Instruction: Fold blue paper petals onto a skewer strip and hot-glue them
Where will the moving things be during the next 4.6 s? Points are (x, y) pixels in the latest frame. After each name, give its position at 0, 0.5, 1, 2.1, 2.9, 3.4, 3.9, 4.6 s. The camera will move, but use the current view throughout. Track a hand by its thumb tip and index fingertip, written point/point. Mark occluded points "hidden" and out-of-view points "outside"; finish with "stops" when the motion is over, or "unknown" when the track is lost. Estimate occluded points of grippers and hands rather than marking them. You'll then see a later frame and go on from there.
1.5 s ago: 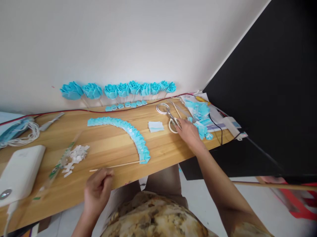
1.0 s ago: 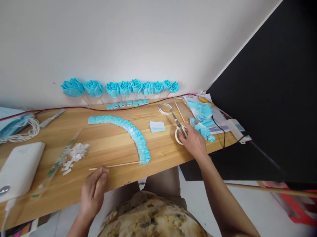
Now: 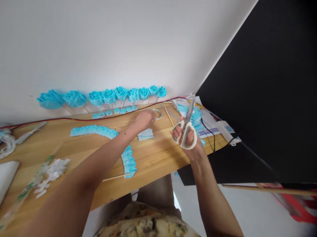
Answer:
white-handled scissors: (186, 128) (183, 130) (145, 169) (118, 173) (124, 171) (134, 176) (179, 139) (154, 148)
thin white tape roll: (156, 113) (155, 108) (123, 127) (116, 136) (120, 138) (133, 117) (144, 116) (154, 114)
left hand: (154, 119)/(154, 120) (150, 109)/(150, 113) (114, 130)/(118, 140) (107, 152)/(115, 151) (109, 148)/(106, 157) (132, 122)/(130, 127) unknown
right hand: (189, 128)/(177, 118) (189, 134)/(171, 123) (159, 168)/(136, 157) (138, 166)/(117, 163) (138, 164)/(119, 163) (129, 190)/(121, 163) (178, 142)/(176, 133) (152, 155)/(153, 140)

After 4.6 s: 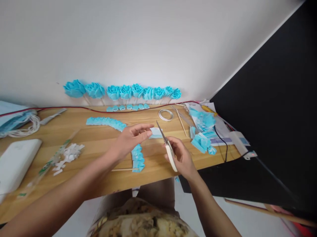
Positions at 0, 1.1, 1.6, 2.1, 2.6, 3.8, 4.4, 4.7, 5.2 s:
white-handled scissors: (168, 147) (161, 144) (159, 146) (175, 129) stops
wooden skewer: (118, 170) (118, 170) (118, 170) (118, 170) (118, 170) (110, 170) stops
left hand: (153, 132)/(154, 127) (144, 135)/(140, 138) (144, 133)/(139, 134) (127, 139)/(126, 126) (105, 165)/(105, 165) (114, 173)/(119, 168) (117, 169)/(118, 170) (117, 170)/(119, 170) (115, 171)/(120, 170)
right hand: (163, 154)/(164, 140) (160, 148)/(158, 137) (157, 149)/(156, 138) (175, 132)/(176, 125) (176, 128)/(174, 125) (142, 141)/(135, 142) (145, 170)/(138, 169) (139, 169)/(137, 170) (139, 166)/(137, 167)

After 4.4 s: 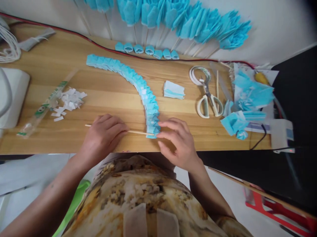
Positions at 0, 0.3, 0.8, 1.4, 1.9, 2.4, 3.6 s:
left hand: (128, 131)/(129, 132) (128, 132)/(130, 132) (126, 133)/(131, 133) (125, 132)/(130, 131) (124, 131)/(130, 130) (126, 131)/(130, 131) (119, 132)/(126, 132)
right hand: (162, 140)/(155, 137) (153, 137)/(152, 137) (155, 134)/(152, 134) (156, 137)/(151, 137) (154, 134)/(151, 133) (153, 133)/(152, 132) (174, 128)/(170, 122)

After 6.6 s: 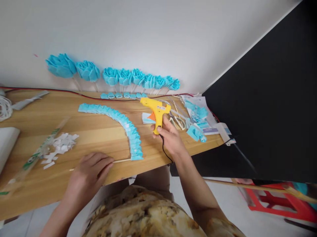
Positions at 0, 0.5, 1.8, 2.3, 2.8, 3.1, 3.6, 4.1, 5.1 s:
white-handled scissors: (176, 118) (176, 118) (179, 117) (176, 114) (180, 113) (180, 113) (180, 113) (180, 113) (171, 105)
yellow hot glue gun: (158, 111) (153, 116) (148, 134) (155, 142) (151, 141) (147, 141) (145, 139) (148, 141) (154, 146)
stack of pale blue paper rectangles: (147, 118) (147, 118) (147, 118) (147, 118) (147, 118) (147, 118) (149, 119) (140, 110) (141, 110)
left hand: (111, 164)/(114, 162) (111, 164)/(114, 161) (145, 162)/(142, 166) (146, 169)/(141, 171) (144, 169)/(140, 172) (143, 168)/(139, 173) (145, 167)/(138, 173) (145, 170)/(139, 174) (151, 175)/(143, 179)
right hand: (157, 128)/(154, 116) (154, 129)/(152, 120) (176, 126)/(174, 120) (174, 121)/(175, 114) (160, 108)/(161, 106) (160, 105)/(161, 105) (154, 122)/(151, 116) (150, 114)/(146, 108) (170, 110)/(171, 103)

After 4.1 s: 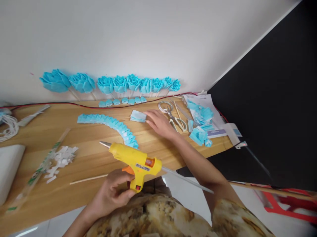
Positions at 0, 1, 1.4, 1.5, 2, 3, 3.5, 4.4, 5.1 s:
white-handled scissors: (175, 120) (171, 108) stops
yellow hot glue gun: (136, 163) (139, 167) (134, 165) (136, 164) (138, 166) (132, 164) (132, 164) (138, 140) (188, 134)
left hand: (139, 187)/(134, 189) (144, 195)/(138, 196) (141, 191)/(136, 190) (142, 191)/(137, 190) (143, 194)/(138, 193) (135, 197)/(132, 198) (134, 198)/(134, 194) (142, 178)/(138, 186) (155, 191)/(160, 191)
right hand: (148, 121)/(143, 114) (170, 113)/(171, 105) (174, 133)/(169, 126) (175, 143)/(170, 136) (199, 139)/(208, 132) unknown

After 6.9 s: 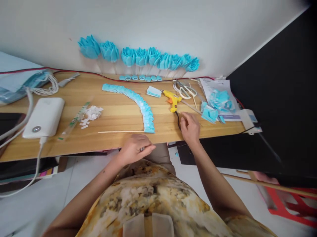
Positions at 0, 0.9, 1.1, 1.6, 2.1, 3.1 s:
left hand: (154, 146)/(148, 152) (155, 147)/(147, 155) (150, 149)/(148, 155) (108, 137)/(110, 142) (99, 139)/(103, 145) (100, 143)/(101, 146)

